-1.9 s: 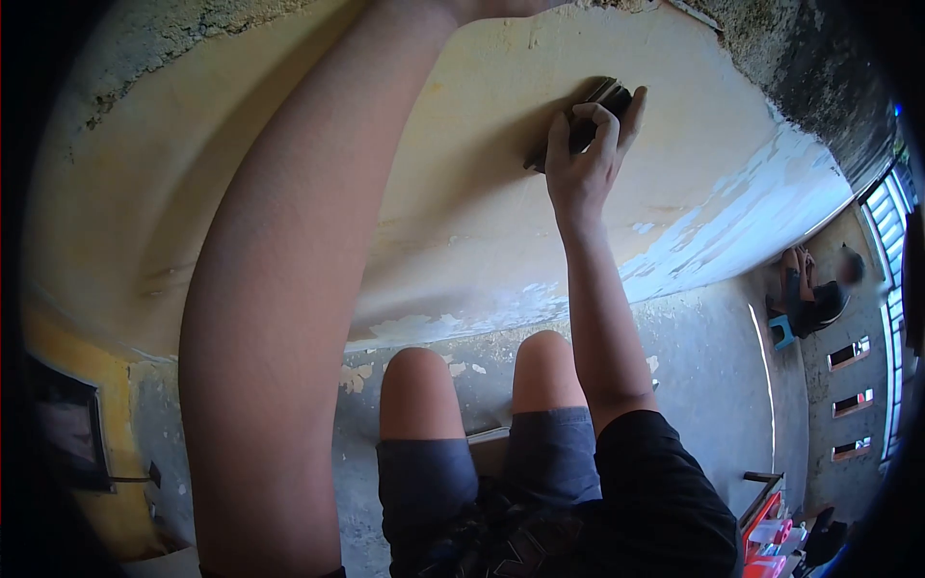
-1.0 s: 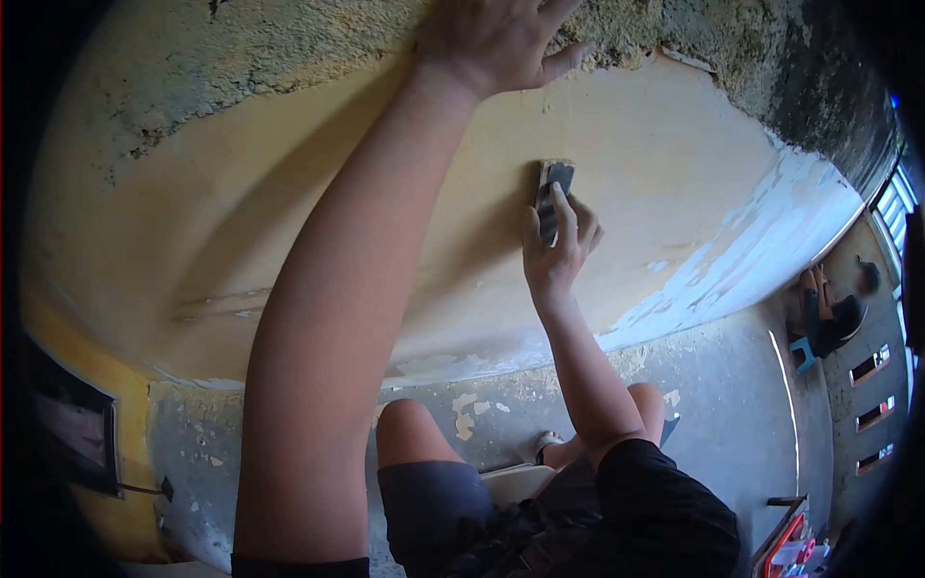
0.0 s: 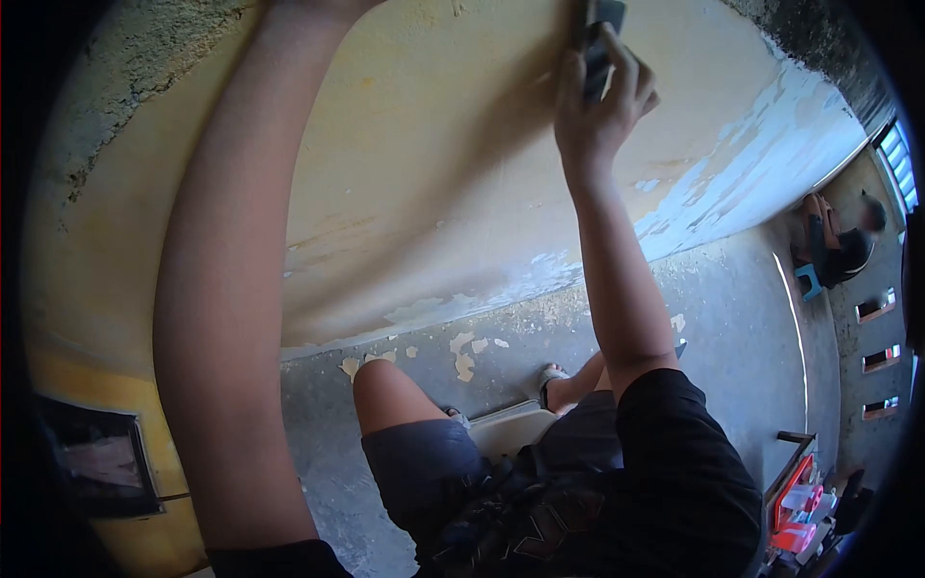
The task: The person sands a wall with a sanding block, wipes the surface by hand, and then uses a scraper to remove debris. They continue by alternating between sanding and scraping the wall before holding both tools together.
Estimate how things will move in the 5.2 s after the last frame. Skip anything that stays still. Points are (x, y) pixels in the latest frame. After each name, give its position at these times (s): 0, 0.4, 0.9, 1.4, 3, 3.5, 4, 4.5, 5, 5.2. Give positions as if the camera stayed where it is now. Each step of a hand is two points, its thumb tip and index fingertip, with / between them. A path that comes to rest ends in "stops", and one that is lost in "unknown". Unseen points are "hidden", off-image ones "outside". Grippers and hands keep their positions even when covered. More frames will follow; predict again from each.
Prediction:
dark sanding block: (598, 43) (602, 87) (687, 44) (687, 17) outside (647, 88) (651, 147) (651, 173) (683, 148) (701, 130)
right hand: (574, 64)/(605, 40) (590, 110)/(600, 83) (664, 51)/(691, 37) (663, 24)/(687, 4) (592, 30)/outside unknown

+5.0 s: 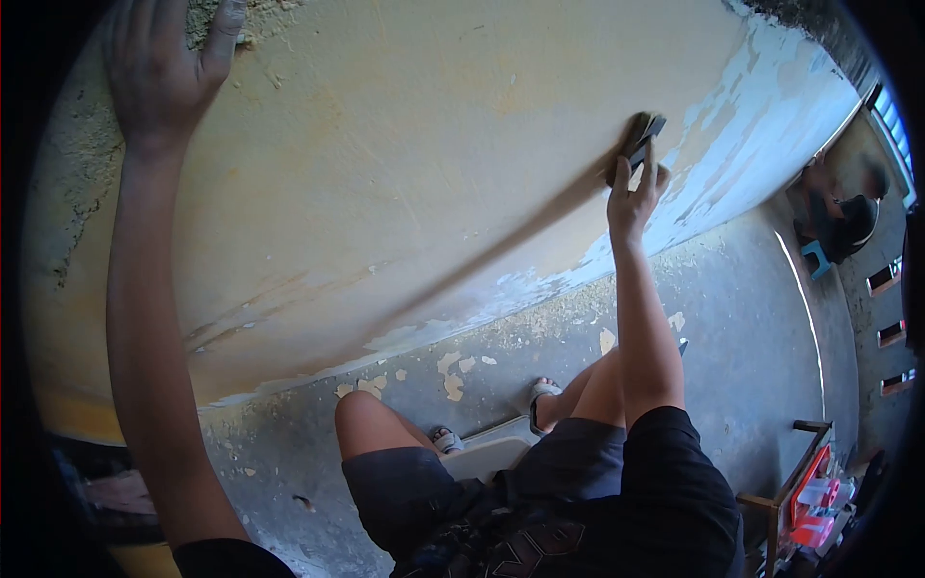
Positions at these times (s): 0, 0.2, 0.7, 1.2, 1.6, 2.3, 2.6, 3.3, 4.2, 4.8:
dark sanding block: (637, 144) (655, 120) (692, 88) (637, 74) (630, 56) (694, 27) (639, 18) (733, 37) (688, 11) (616, 11)
right hand: (621, 160)/(647, 138) (635, 137)/(663, 115) (672, 102)/(698, 83) (626, 85)/(653, 56) (608, 71)/(638, 38) (667, 48)/(693, 27) (639, 52)/(653, 17) (712, 45)/(737, 35) (652, 29)/(686, 4) (583, 37)/(615, 2)

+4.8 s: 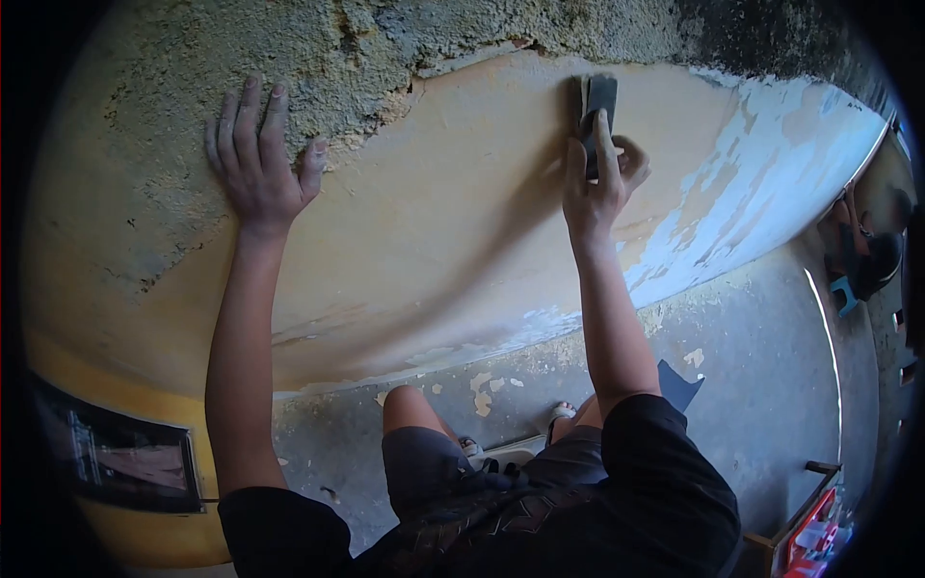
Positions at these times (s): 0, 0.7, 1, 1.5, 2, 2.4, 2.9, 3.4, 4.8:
dark sanding block: (597, 120) (596, 216) (600, 200) (597, 230) (617, 240) (628, 210) (633, 210) (625, 209) (479, 373)
left hand: (319, 135)/(282, 86) (321, 129)/(284, 79) (325, 132)/(288, 81) (324, 133)/(287, 82) (325, 129)/(286, 80) (319, 130)/(284, 83) (316, 134)/(280, 82) (315, 128)/(277, 81) (297, 149)/(262, 93)
right hand: (571, 144)/(594, 114) (574, 221)/(608, 204) (587, 219)/(621, 199) (581, 244)/(611, 227) (601, 248)/(628, 238) (612, 220)/(643, 207) (613, 222)/(641, 210) (606, 223)/(634, 213) (490, 387)/(482, 360)

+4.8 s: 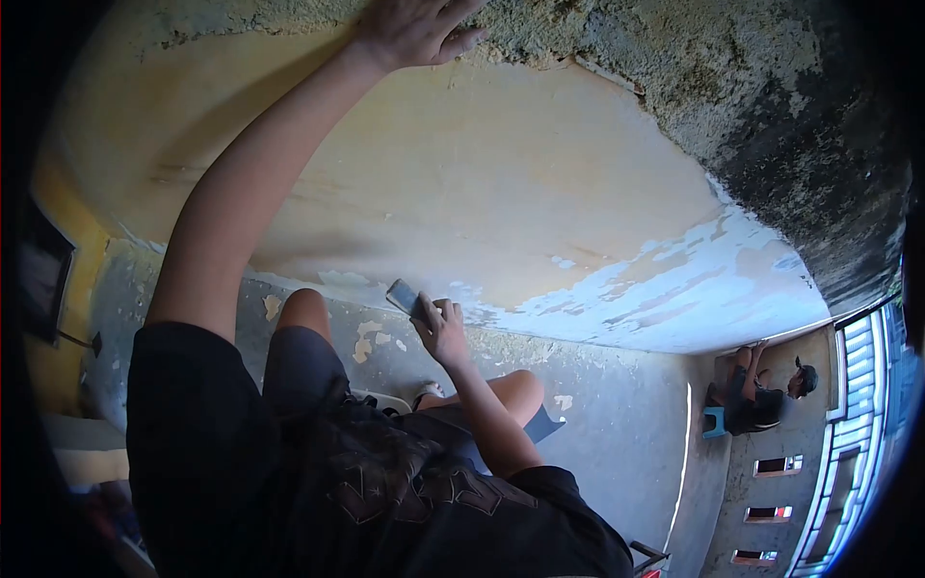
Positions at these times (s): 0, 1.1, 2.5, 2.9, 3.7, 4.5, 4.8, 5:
dark sanding block: (412, 303) (400, 362) (427, 332) (424, 334) (428, 335) (433, 334) (423, 343) (417, 347)
white chair with metal frame: (384, 403) (384, 403) (377, 406) (378, 412) (404, 390) (383, 407) stops
left hand: (482, 28)/outside (372, 338)/(375, 333) (405, 380)/(403, 369) (402, 387)/(395, 378) (424, 378)/(429, 367) (392, 384)/(396, 377) (385, 375)/(387, 366) (390, 334)/(392, 323)
right hand: (415, 321)/(423, 292) (394, 365)/(410, 355) (428, 332)/(427, 330) (427, 332)/(423, 332) (432, 333)/(429, 332) (433, 335)/(434, 335) (427, 339)/(421, 343) (423, 342)/(415, 343)

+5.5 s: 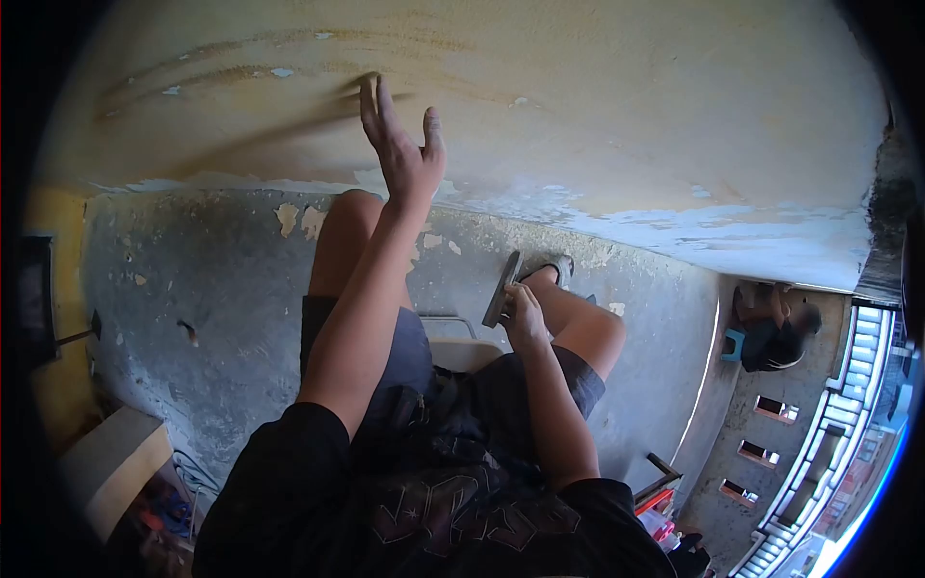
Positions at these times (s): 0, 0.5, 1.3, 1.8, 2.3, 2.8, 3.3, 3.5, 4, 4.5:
dark sanding block: (502, 289) (488, 182) (520, 118) (496, 198) (550, 236) (540, 267) (491, 266) (482, 261) (511, 152) (611, 108)
left hand: (426, 110)/(378, 80) (431, 110)/(380, 81) (424, 110)/(383, 81) (434, 110)/(385, 81) (465, 169)/(437, 122) (462, 173)/(447, 140) (441, 126)/(384, 92) (446, 129)/(384, 94) (446, 133)/(388, 96) (439, 124)/(386, 94)
right hand: (510, 288)/(503, 289) (480, 184)/(503, 183) (492, 124)/(532, 129) (482, 208)/(507, 203) (552, 238)/(556, 236) (550, 262)/(543, 269) (502, 265)/(496, 266) (489, 260)/(485, 261) (501, 153)/(526, 156) (591, 103)/(623, 118)

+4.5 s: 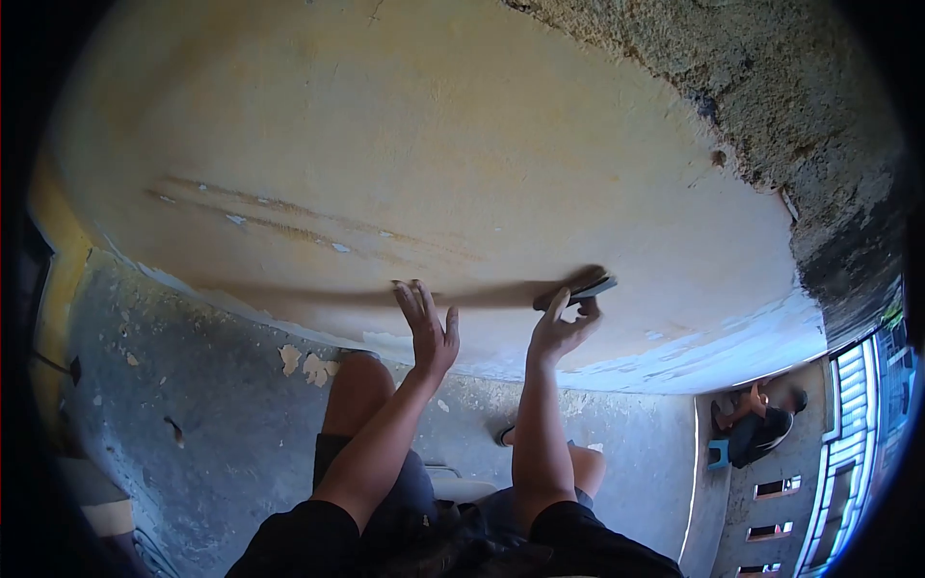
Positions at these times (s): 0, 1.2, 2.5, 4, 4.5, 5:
dark sanding block: (577, 292) (536, 427) (518, 422) (510, 420) (502, 422) (542, 298)
left hand: (453, 308)/(415, 280) (519, 337)/(513, 295) (596, 316)/(614, 275) (499, 314)/(506, 278) (474, 325)/(473, 291) (462, 313)/(434, 282)
right hand: (563, 291)/(586, 298) (539, 427)/(541, 428) (518, 423)/(524, 418) (511, 420)/(519, 415) (502, 422)/(513, 416) (524, 305)/(548, 308)

